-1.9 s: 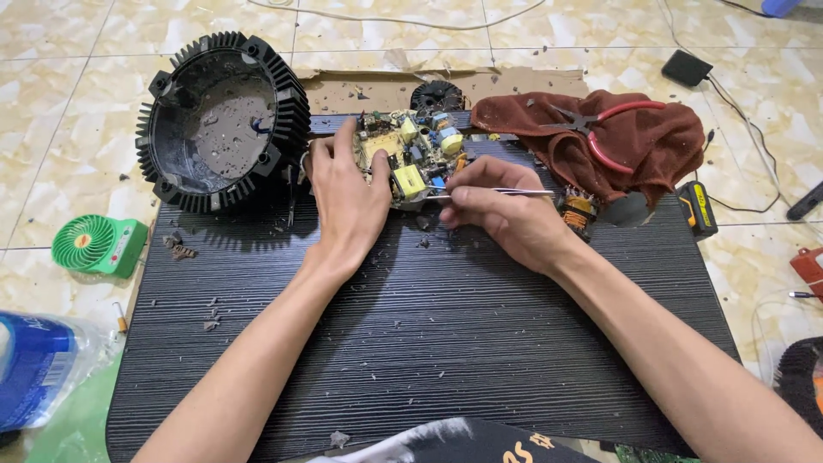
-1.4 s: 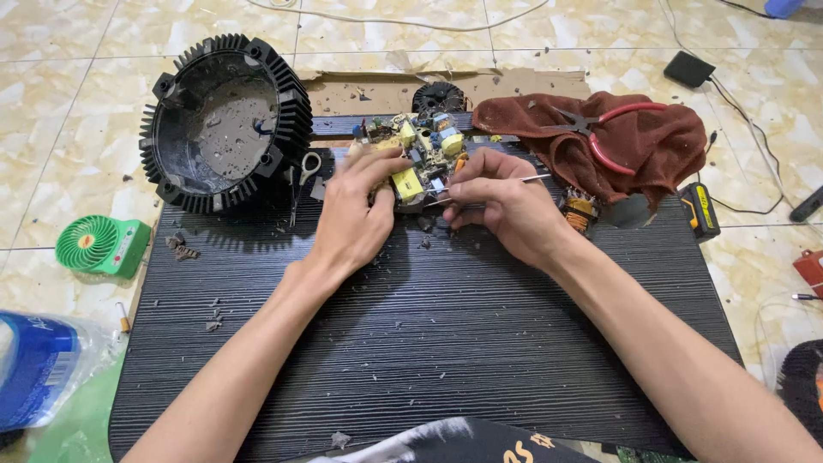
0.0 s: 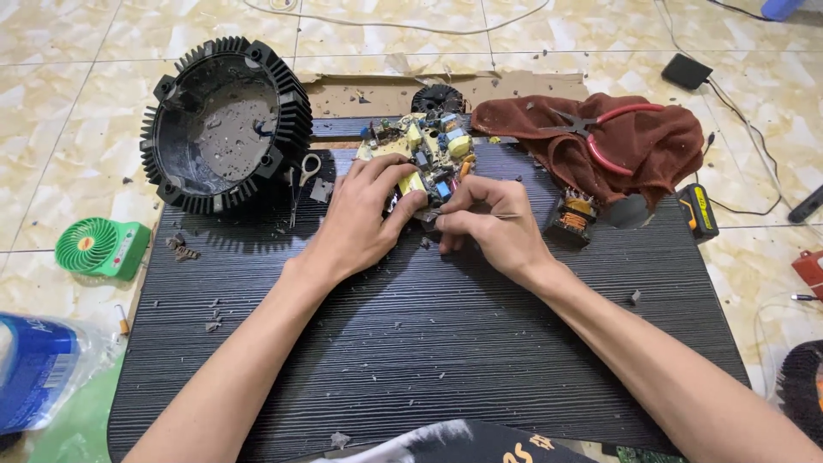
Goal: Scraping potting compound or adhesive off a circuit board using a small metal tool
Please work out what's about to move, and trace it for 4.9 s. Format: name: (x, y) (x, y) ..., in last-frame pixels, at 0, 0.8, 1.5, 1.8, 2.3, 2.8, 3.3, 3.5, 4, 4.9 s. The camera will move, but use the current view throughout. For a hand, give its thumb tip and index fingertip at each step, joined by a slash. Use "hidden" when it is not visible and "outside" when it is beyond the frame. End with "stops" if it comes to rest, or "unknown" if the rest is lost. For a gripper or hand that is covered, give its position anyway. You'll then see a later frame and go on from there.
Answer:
metal tweezers: (473, 215) (476, 217) (487, 209) (491, 207) (485, 211) (490, 188) (491, 202) (493, 197) (489, 201) (484, 206)
left hand: (420, 194)/(417, 171) (421, 206)/(415, 174) (417, 208)/(418, 176) (420, 214)/(417, 173) (413, 211)/(417, 172) (414, 210)/(419, 170) (414, 209)/(415, 171) (414, 210)/(414, 171) (420, 212)/(416, 174) (427, 189)/(415, 162)
right hand: (437, 222)/(437, 222) (447, 229)/(447, 227) (450, 209)/(455, 203) (455, 208)/(458, 202) (450, 207)/(452, 207) (455, 201)/(467, 205) (452, 205)/(455, 198) (454, 203)/(456, 200) (454, 211)/(456, 207) (446, 212)/(448, 203)

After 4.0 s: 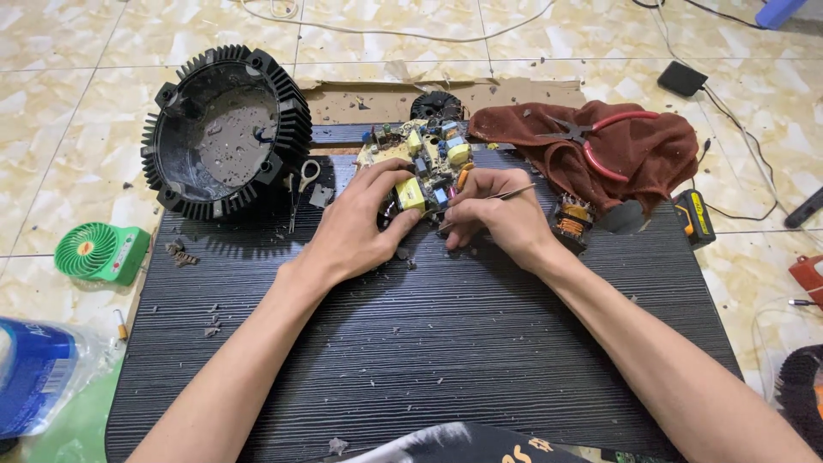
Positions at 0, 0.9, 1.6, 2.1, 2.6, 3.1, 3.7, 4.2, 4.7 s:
metal tweezers: (486, 205) (481, 209) (483, 206) (505, 198) (519, 193) (495, 195) (508, 184) (510, 186) (508, 192)
left hand: (417, 215)/(413, 178) (424, 193)/(413, 166) (420, 186)/(408, 163) (412, 182)/(404, 159) (405, 178)/(399, 158) (407, 177)/(399, 158) (403, 199)/(399, 171) (400, 192)/(393, 179) (428, 195)/(407, 188)
right hand: (451, 215)/(454, 210) (443, 216)/(445, 206) (450, 212)/(449, 206) (470, 201)/(468, 197) (490, 161)/(481, 158) (449, 184)/(455, 181) (478, 174)/(496, 162) (470, 193)/(488, 187) (468, 198)/(486, 192)

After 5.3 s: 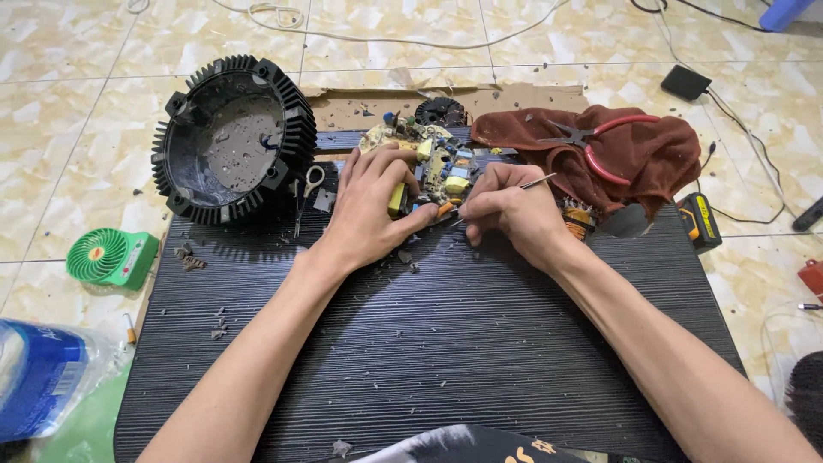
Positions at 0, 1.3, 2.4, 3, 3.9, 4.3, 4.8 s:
metal tweezers: (504, 198) (505, 204) (504, 201) (492, 189) (509, 200) (500, 205) (483, 210)
left hand: (437, 208)/(416, 194) (435, 202)/(417, 196) (435, 205)/(414, 196) (435, 207)/(414, 196) (425, 196)/(417, 191) (423, 198)/(419, 181) (433, 202)/(418, 179)
right hand: (460, 209)/(481, 209) (461, 210)/(481, 212) (461, 209)/(480, 212) (453, 208)/(472, 208) (465, 211)/(480, 208) (457, 217)/(469, 211) (454, 219)/(464, 210)

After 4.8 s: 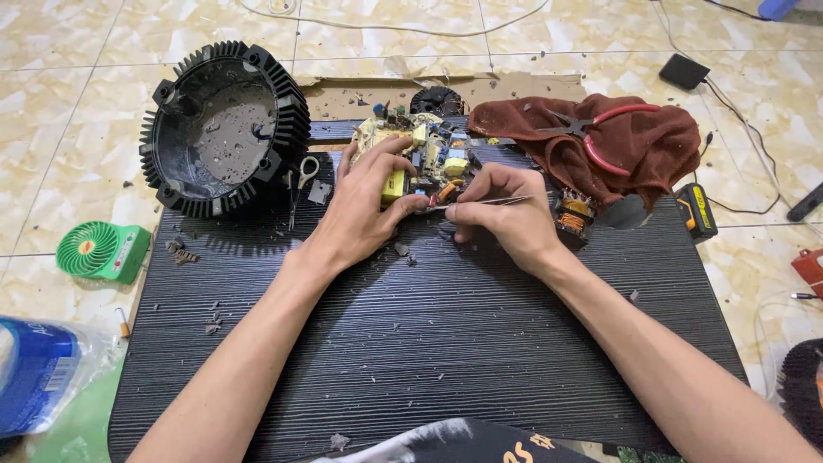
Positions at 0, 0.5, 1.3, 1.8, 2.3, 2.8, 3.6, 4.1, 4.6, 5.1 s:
metal tweezers: (481, 203) (519, 192) (516, 174) (509, 186) (507, 201) (501, 200) (479, 205) (483, 200) (500, 194) (496, 199)
left hand: (430, 195)/(415, 171) (431, 197)/(415, 172) (372, 143)/(338, 118) (404, 147)/(351, 118) (418, 158)/(359, 110) (412, 156)/(359, 125) (414, 157)/(359, 122) (414, 156)/(363, 126) stops
right hand: (452, 212)/(461, 203) (468, 178)/(479, 171) (478, 150)/(486, 144) (465, 173)/(476, 166) (455, 199)/(468, 190) (453, 202)/(470, 203) (442, 209)/(454, 212) (446, 222)/(460, 223) (451, 196)/(472, 201) (447, 203)/(469, 207)

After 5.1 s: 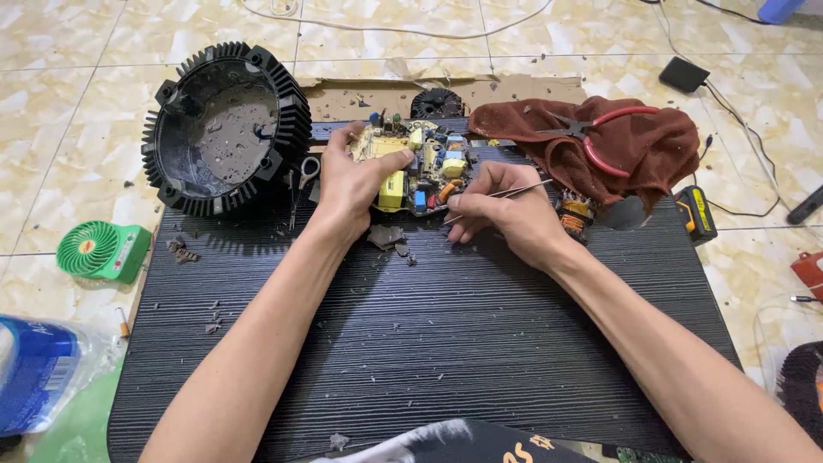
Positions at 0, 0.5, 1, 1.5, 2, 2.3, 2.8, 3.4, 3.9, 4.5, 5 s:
metal tweezers: (498, 198) (499, 200) (490, 211) (487, 207) (499, 203) (496, 208) (484, 219) (504, 203) (511, 200) (499, 208) (507, 200)
right hand: (449, 202)/(470, 207) (454, 200)/(471, 206) (445, 215)/(462, 220) (449, 207)/(463, 213) (454, 201)/(471, 207) (454, 205)/(471, 211) (435, 227)/(457, 233) (458, 201)/(476, 210) (461, 196)/(480, 203) (447, 205)/(462, 201) (457, 193)/(475, 192)

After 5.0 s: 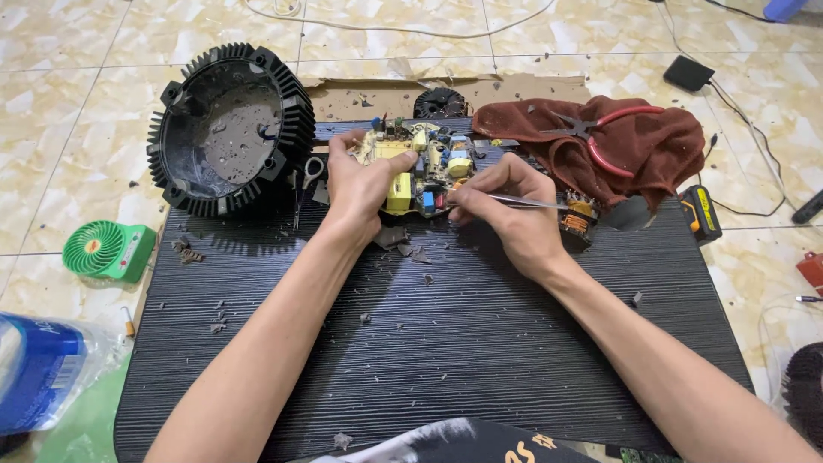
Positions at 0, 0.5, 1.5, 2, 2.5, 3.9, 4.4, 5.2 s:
round circuit board with yellow components: (415, 167) (413, 167) (414, 169) (411, 163) (409, 146) (390, 145) (386, 147) (393, 148)
metal tweezers: (507, 199) (499, 199) (500, 209) (491, 209) (480, 204) (496, 189) (491, 191) (497, 187)
left hand: (416, 153)/(362, 135) (417, 155)/(362, 137) (413, 154)/(363, 136) (412, 146)/(356, 137) (403, 136)/(352, 137) (380, 131)/(345, 154) (387, 138)/(335, 156) (399, 139)/(348, 148)
right hand: (457, 193)/(475, 191) (453, 205)/(464, 195) (450, 208)/(459, 204) (447, 217)/(461, 211) (441, 195)/(447, 193) (464, 186)/(469, 176) (455, 184)/(455, 173) (470, 184)/(469, 185)

